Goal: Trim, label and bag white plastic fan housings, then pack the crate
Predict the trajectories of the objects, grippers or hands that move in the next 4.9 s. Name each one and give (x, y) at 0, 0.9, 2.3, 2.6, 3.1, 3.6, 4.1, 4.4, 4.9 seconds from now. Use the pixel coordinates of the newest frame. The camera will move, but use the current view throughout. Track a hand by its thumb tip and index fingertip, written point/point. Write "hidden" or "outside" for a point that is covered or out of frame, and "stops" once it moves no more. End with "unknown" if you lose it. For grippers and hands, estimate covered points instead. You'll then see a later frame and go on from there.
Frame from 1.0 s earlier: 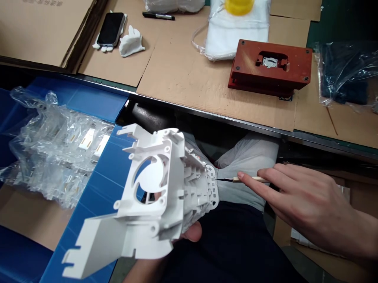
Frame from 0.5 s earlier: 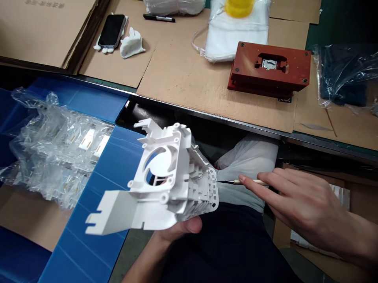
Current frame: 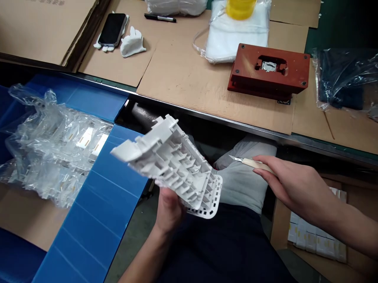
white plastic fan housing: (174, 167) (210, 182) (216, 183) (216, 183) (214, 182) (206, 176) (165, 163) (166, 163) (168, 155)
craft knife with pale handle: (254, 164) (236, 172) (232, 174) (231, 177) (231, 173) (240, 160) (248, 156) (243, 160) (240, 171)
left hand: (165, 188)/(180, 148) (191, 165)/(220, 161) (197, 165)/(225, 163) (199, 165)/(224, 163) (197, 165)/(224, 163) (188, 168)/(212, 160) (146, 168)/(173, 145) (164, 158)/(168, 148) (185, 159)/(160, 139)
right hand: (261, 172)/(255, 163) (235, 233)/(210, 221) (236, 244)/(215, 221) (236, 250)/(214, 224) (233, 245)/(214, 218) (233, 180)/(218, 175) (235, 154)/(233, 159) (229, 161)/(230, 154) (230, 176)/(229, 153)

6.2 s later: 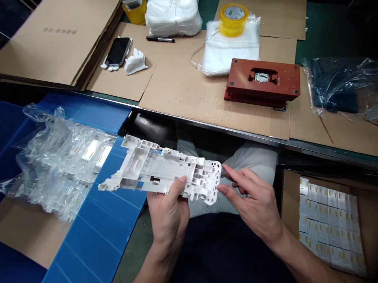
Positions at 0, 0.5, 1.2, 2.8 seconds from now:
white plastic fan housing: (165, 171) (164, 171) (161, 172) (216, 229)
craft knife with pale handle: (232, 179) (227, 180) (227, 188) (265, 146)
left hand: (186, 175)/(160, 155) (185, 173)/(161, 155) (184, 174)/(160, 156) (186, 185)/(229, 194)
right hand: (220, 188)/(223, 165) (215, 198)/(221, 168) (212, 204)/(215, 186) (238, 190)/(227, 167)

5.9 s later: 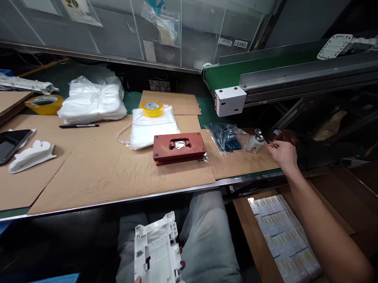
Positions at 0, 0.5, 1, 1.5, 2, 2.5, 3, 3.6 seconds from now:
craft knife with pale handle: (274, 145) (232, 206) (200, 257) (230, 206) (235, 168) (239, 172) (241, 170) (223, 256)
wooden cotton swab: (265, 141) (202, 200) (159, 249) (200, 199) (224, 165) (225, 166) (230, 169) (184, 241)
right hand: (268, 146)/(270, 148) (219, 202)/(218, 197) (184, 249)/(177, 247) (211, 203)/(211, 195) (227, 169)/(231, 165) (233, 173)/(234, 169) (237, 176)/(238, 175) (203, 253)/(199, 248)

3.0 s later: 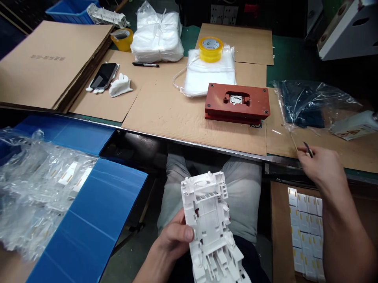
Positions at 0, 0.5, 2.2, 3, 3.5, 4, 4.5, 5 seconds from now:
white plastic fan housing: (211, 226) (210, 220) (207, 225) (224, 219) (217, 223) (211, 218) (208, 213) (211, 217)
craft knife with pale handle: (308, 150) (267, 220) (349, 169) hidden hidden hidden (247, 211) (248, 214)
wooden cotton swab: (294, 143) (230, 187) (284, 138) stops
metal plate with yellow strips: (293, 197) (293, 197) (293, 197) hidden hidden hidden (217, 205) (219, 207)
left hand: (194, 237)/(219, 204) (205, 230)/(210, 193) (188, 219)/(218, 199) (210, 207)/(226, 194) (202, 213)/(221, 189) (197, 210)/(216, 188) (199, 198)/(210, 191) (202, 202)/(214, 195)
right hand: (298, 155)/(297, 155) (243, 206)/(238, 199) (331, 160)/(323, 163) unknown

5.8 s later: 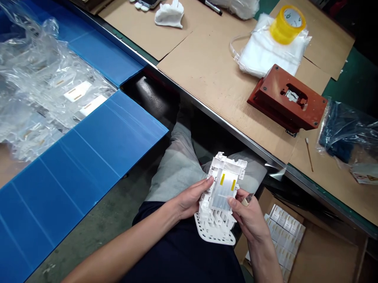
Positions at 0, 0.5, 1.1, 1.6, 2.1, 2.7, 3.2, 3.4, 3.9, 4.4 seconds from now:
white plastic fan housing: (221, 198) (212, 193) (210, 193) (209, 191) (212, 195) (195, 184) (195, 186) (196, 185) (217, 182) (214, 183)
craft knife with pale handle: (247, 200) (228, 209) (228, 207) (225, 205) (225, 212) (306, 173) (305, 157) (291, 155) (254, 189) (253, 193)
metal plate with yellow strips: (224, 191) (212, 189) (210, 188) (209, 187) (212, 193) (191, 170) (189, 170) (191, 169) (212, 173) (213, 173)
black square fan gasket: (291, 133) (291, 133) (291, 133) (291, 133) (291, 133) (291, 133) (289, 132) (283, 140) (240, 170) (239, 170)
left hand: (214, 176)/(225, 184) (217, 209)/(210, 174) (216, 206)/(208, 173) (215, 203)/(208, 176) (216, 206)/(209, 185) (203, 181)/(197, 166) (199, 183)/(197, 167) (200, 182)/(199, 167) (223, 190)/(219, 165) (225, 188)/(217, 167)
right hand: (227, 196)/(222, 186) (212, 199)/(213, 190) (211, 199)/(212, 186) (210, 197)/(212, 183) (212, 201)/(212, 194) (297, 166)/(291, 161) (287, 143)/(283, 141) (283, 149)/(279, 147) (237, 176)/(242, 170) (243, 174)/(239, 171)

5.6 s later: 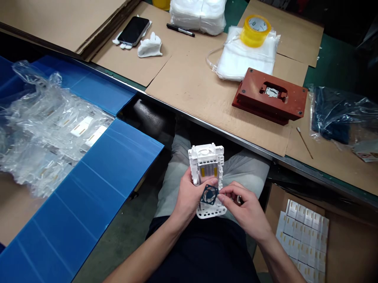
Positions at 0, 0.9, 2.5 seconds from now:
craft knife with pale handle: (239, 200) (240, 208) (242, 203)
black square fan gasket: (210, 194) (216, 186) (215, 186)
left hand: (218, 179)/(207, 168) (214, 184)/(210, 182) (211, 182)/(208, 184)
right hand: (220, 194)/(218, 198) (227, 193)/(226, 201) (224, 190)/(227, 201)

